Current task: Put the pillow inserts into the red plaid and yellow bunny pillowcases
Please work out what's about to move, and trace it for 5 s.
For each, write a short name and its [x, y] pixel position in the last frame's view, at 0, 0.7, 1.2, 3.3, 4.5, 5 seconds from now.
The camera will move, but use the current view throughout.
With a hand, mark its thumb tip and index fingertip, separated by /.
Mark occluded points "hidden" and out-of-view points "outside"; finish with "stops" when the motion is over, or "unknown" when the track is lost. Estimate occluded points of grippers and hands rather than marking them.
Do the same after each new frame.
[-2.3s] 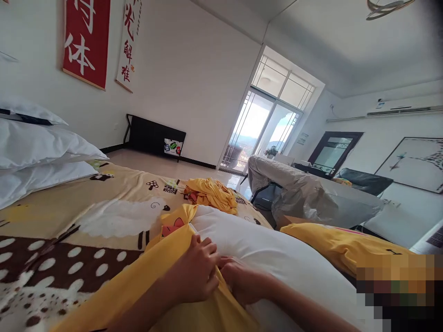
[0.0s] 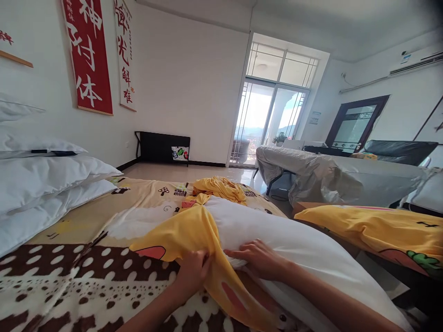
white pillow insert: [294, 258] [284, 249] [274, 255] [251, 245] stops
yellow bunny pillowcase: [197, 249] [195, 243] [196, 247] [189, 251] [196, 253] [194, 258]
left hand: [212, 254]/[209, 265] [169, 220]/[165, 227] [168, 225]/[167, 233] [154, 221]/[164, 219] unknown
right hand: [245, 264]/[226, 256] [215, 244]/[224, 255] [202, 245]/[207, 246] [169, 205]/[168, 205] [168, 226]/[171, 226] [164, 229]/[165, 232]

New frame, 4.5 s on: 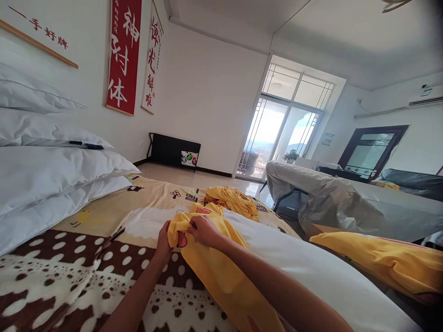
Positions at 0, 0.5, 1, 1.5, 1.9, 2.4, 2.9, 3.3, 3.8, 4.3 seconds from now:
yellow bunny pillowcase: [218, 263] [217, 267] [205, 264] [204, 264] [208, 263] [216, 270] [215, 262] [214, 266] stops
right hand: [189, 230]/[192, 231] [187, 233]/[186, 236] [185, 226]/[182, 228] [196, 212]/[194, 212] [194, 212]/[191, 210] [190, 248]/[189, 247] [196, 233]/[202, 236] [173, 234]/[178, 236] [173, 235]/[177, 238] [177, 232]/[180, 234]

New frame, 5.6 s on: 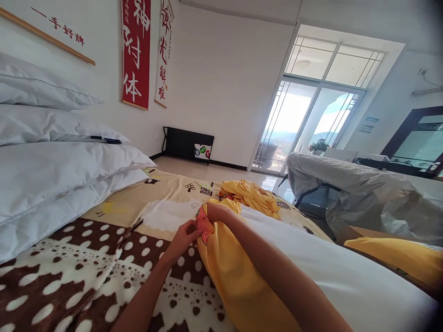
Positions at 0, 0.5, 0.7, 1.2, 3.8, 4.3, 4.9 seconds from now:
white pillow insert: [329, 277] [329, 277] [329, 277] [329, 277] [329, 277] [329, 277] [401, 318]
yellow bunny pillowcase: [232, 267] [231, 264] [228, 264] [229, 267] [230, 263] [230, 262] [224, 262]
left hand: [204, 228]/[201, 231] [195, 235]/[196, 232] [194, 237]/[197, 228] [194, 228]/[195, 230] unknown
right hand: [206, 219]/[204, 219] [214, 209]/[211, 209] [212, 211]/[210, 208] [196, 228]/[201, 229] [258, 245]/[261, 247] [281, 316]/[275, 304] [266, 254]/[272, 251]

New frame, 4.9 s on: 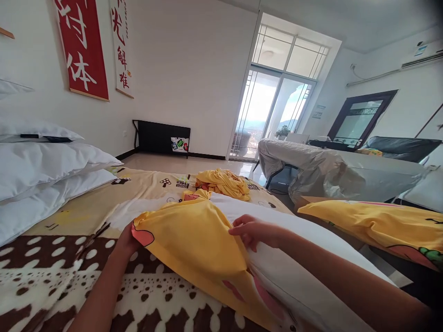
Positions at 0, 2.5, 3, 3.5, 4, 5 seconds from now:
white pillow insert: [294, 258] hidden [322, 252] [373, 267] [388, 278] [355, 248]
yellow bunny pillowcase: [197, 247] hidden hidden [175, 228] [174, 234] [181, 228]

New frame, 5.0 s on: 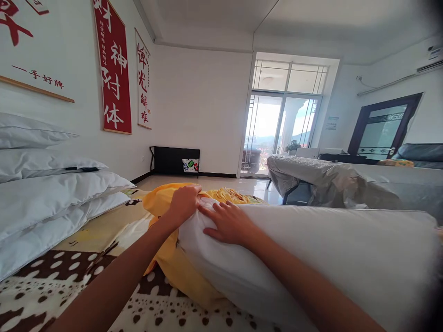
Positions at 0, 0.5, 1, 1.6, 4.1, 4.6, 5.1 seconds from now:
white pillow insert: [301, 263] [298, 258] [302, 257] [296, 254] [227, 230] stops
yellow bunny pillowcase: [170, 244] [182, 228] [182, 225] [187, 220] [156, 243] [165, 243] [158, 242]
left hand: [200, 193]/[199, 197] [232, 211]/[235, 212] [226, 212]/[228, 215] [144, 207]/[137, 195] [137, 222]/[139, 218] [139, 229]/[144, 228] unknown
right hand: [205, 231]/[200, 208] [219, 216]/[213, 213] [233, 185]/[224, 181] [229, 174]/[236, 186] [158, 215]/[158, 222] [174, 207]/[179, 216] [172, 205]/[176, 213]

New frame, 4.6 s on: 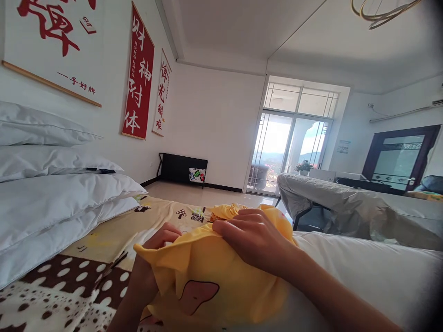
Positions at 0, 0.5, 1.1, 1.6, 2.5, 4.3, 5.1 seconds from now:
yellow bunny pillowcase: [211, 272] [208, 271] [210, 264] [207, 258] [212, 267] [211, 262] [217, 249]
right hand: [222, 229]/[224, 239] [221, 227]/[222, 235] [218, 219]/[224, 225] [209, 224]/[210, 218] [182, 222]/[186, 227] [170, 220]/[177, 225] [210, 179]/[229, 190]

